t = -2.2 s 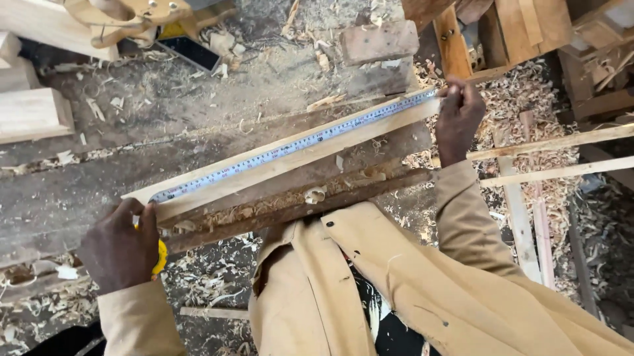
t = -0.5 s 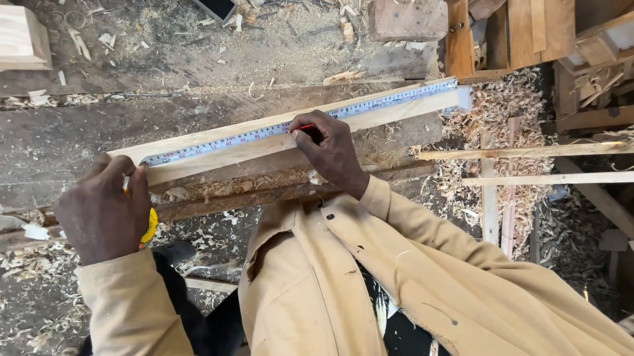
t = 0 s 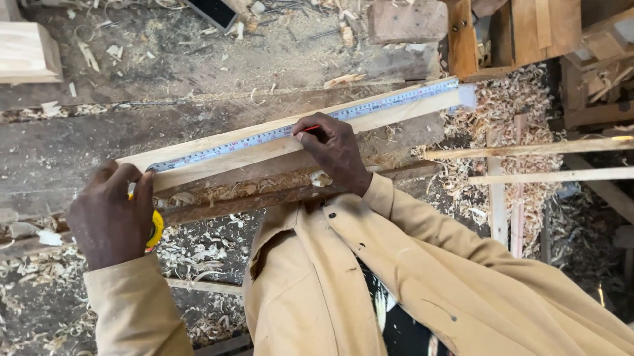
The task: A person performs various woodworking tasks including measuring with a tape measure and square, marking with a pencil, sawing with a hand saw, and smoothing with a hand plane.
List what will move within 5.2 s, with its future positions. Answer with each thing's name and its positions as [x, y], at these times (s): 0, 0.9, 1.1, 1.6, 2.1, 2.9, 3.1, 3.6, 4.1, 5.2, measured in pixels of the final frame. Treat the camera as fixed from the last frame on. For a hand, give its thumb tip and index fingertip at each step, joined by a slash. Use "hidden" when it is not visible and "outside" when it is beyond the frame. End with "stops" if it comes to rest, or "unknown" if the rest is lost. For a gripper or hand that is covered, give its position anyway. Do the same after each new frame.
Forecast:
pale wooden plank: [287, 140] [283, 137] outside [329, 101] [325, 107] [325, 107] [325, 106] [319, 110] [334, 97] [313, 105]
yellow tape measure: [153, 227] [42, 203] outside outside stops
red pencil: [311, 129] hidden hidden hidden [388, 119] [358, 131] [357, 134] [381, 110] [373, 100] [380, 91]
yellow and black try square: [212, 11] [212, 11] [212, 11] [212, 11] outside [347, 110] [349, 106] [340, 111] [341, 110] [334, 116]
left hand: [152, 172]/[139, 189] [33, 139]/[17, 143] outside [271, 152]/[267, 100] [223, 35]/[235, 4] [346, 148]/[340, 133] [353, 146]/[351, 104] [343, 139]/[344, 123] [350, 138]/[352, 106] [319, 145]/[331, 117]
right hand: [300, 135]/[296, 137] [292, 151]/[293, 105] [280, 73]/[313, 30] [350, 77]/[353, 91] [400, 111]/[390, 120] [369, 122]/[369, 123] [367, 123]/[370, 125] [400, 100]/[389, 91] [395, 94]/[384, 81] [387, 89]/[377, 84]

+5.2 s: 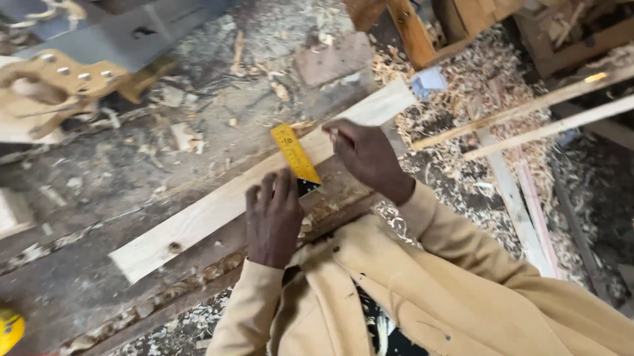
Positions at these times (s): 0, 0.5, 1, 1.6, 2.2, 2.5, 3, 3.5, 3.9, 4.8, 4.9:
pale wooden plank: [263, 181] [264, 180] [307, 161] [354, 97] [387, 94] [388, 87] [389, 90] [383, 87] stops
red pencil: [331, 133] [204, 105] stops
yellow and black try square: [298, 163] [138, 173] [138, 173] [138, 173] [138, 173] [138, 173] [138, 173] [138, 173] [138, 173] hidden hidden
hand saw with wooden handle: [114, 49] [115, 56] [177, 50] [536, 106] [458, 126] [445, 133] [442, 124] [432, 82] [421, 51] [446, 109] [427, 68]
left hand: [287, 202]/[289, 175] [270, 204]/[249, 196] [290, 189]/[284, 182] [352, 117]/[357, 83] [392, 103]/[403, 59] [397, 97]/[401, 61] [398, 96]/[404, 56] [397, 96]/[400, 56] [382, 102]/[389, 59] [391, 98]/[400, 58] [392, 96]/[403, 59]
right hand: [328, 141]/[319, 136] [66, 106]/[77, 75] [131, 86]/[136, 91] [539, 171]/[544, 150] [508, 199]/[505, 173] [516, 207]/[491, 184] [503, 181]/[494, 162] [487, 136]/[478, 126] [471, 83]/[461, 66] [496, 167]/[494, 149] [472, 121]/[464, 112]

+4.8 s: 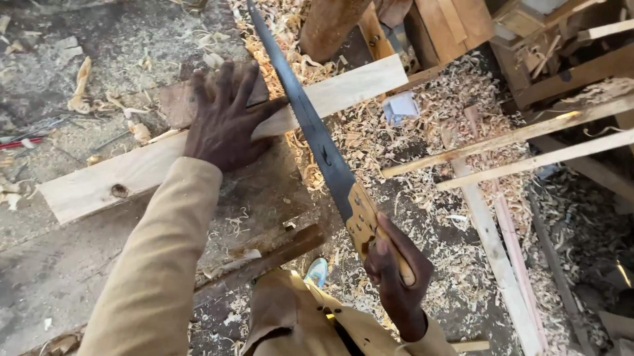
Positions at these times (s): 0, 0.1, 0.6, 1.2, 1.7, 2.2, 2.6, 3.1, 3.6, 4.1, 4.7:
hand saw with wooden handle: [332, 163] [308, 111] [314, 144] [327, 169] [300, 119] [309, 128] [292, 80] [310, 124] [342, 198] [343, 203] [350, 219]
left hand: [278, 142]/[286, 95] [279, 140]/[289, 96] [275, 142]/[284, 93] [264, 141]/[230, 76] [267, 142]/[231, 81] [267, 144]/[230, 82] [266, 143]/[230, 80] [267, 139]/[228, 80] [270, 144]/[228, 80] stops
right hand: [382, 247]/[379, 223] [349, 187]/[345, 172] [365, 210]/[358, 195] [378, 250]/[377, 220] [345, 181]/[342, 155] [343, 188]/[341, 161] [328, 129]/[317, 111] [352, 186]/[345, 198] [390, 268]/[378, 242] [395, 301]/[392, 280] [405, 315]/[398, 292]

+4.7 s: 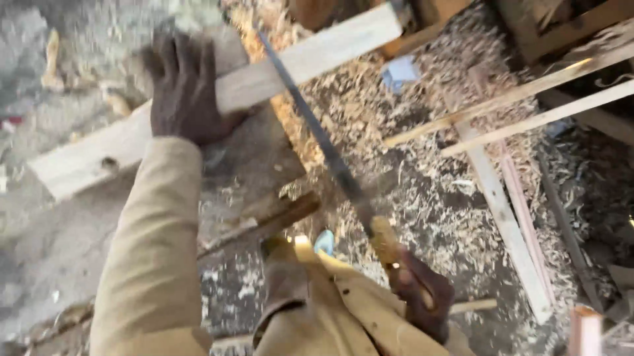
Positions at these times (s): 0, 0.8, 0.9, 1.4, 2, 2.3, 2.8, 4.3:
pale wooden plank: [218, 99] [227, 90] [237, 92] [232, 76] [234, 73] [242, 97] [225, 81] [251, 83]
hand saw with wooden handle: [342, 173] [303, 81] [287, 47] [300, 76] [299, 63] [359, 180] [324, 99] [315, 95]
left hand: [253, 106]/[203, 33] [260, 99]/[207, 30] [252, 102]/[204, 33] [257, 98]/[209, 34] [252, 104]/[208, 34] [257, 107]/[208, 36] [255, 101]/[205, 27] [264, 98]/[215, 37]
right hand: [401, 261]/[393, 240] [352, 149]/[341, 134] [312, 80]/[307, 56] [342, 154]/[341, 146] [343, 127]/[325, 114] [401, 249]/[399, 225] [364, 173]/[360, 145] [350, 174]/[346, 158]

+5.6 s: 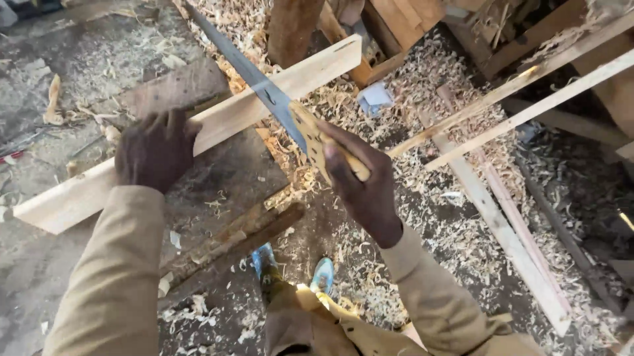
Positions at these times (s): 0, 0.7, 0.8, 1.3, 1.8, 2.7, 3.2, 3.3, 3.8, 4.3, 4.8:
pale wooden plank: [198, 133] [177, 133] [180, 132] [189, 134] [183, 128] [187, 127] [194, 130] [185, 121] [193, 115] [197, 123] [201, 115]
hand saw with wooden handle: [280, 109] [289, 103] [294, 116] [272, 85] [273, 92] [284, 109] [249, 71] [247, 64] [251, 58] [278, 98] [329, 163]
left hand: [204, 133]/[181, 116] [212, 135]/[163, 77] [214, 130]/[163, 77] [216, 130]/[169, 74] [219, 132]/[167, 72] [218, 132]/[168, 72] [219, 123]/[169, 75] [220, 125]/[173, 76] [223, 125]/[173, 75] [225, 126]/[170, 74] [230, 123]/[170, 75]
right hand: [334, 151]/[322, 125] [314, 112]/[308, 94] [334, 130]/[324, 113] [270, 82]/[269, 66] [311, 113]/[299, 92] [333, 149]/[320, 126] [252, 49]/[251, 39] [270, 74]/[266, 58] [280, 81]/[273, 67] [310, 127]/[305, 113] [384, 218]/[369, 198]

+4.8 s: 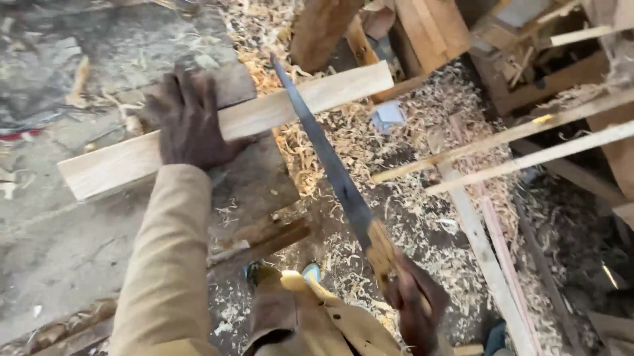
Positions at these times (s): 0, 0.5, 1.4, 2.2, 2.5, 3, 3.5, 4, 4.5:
pale wooden plank: [228, 127] [209, 133] [188, 153] [161, 153] [172, 151] [186, 128] [182, 128] [182, 136] [184, 133]
hand saw with wooden handle: [347, 193] [338, 110] [203, 94] outside outside outside outside hidden hidden
metal hand plane: hidden outside outside outside outside [306, 137] [320, 132] [309, 110] [307, 145]
left hand: [255, 138]/[204, 83] [251, 148]/[206, 81] [242, 148]/[208, 103] [240, 138]/[192, 72] [246, 143]/[203, 75] [256, 129]/[214, 67] [255, 123]/[215, 70] [251, 131]/[213, 65] [254, 126]/[215, 68]
right hand: [399, 265]/[385, 240] [380, 177]/[374, 150] [249, 207]/[232, 179] outside outside [363, 127]/[338, 114] [360, 123]/[338, 127] [351, 109]/[323, 104] [348, 144]/[325, 131]

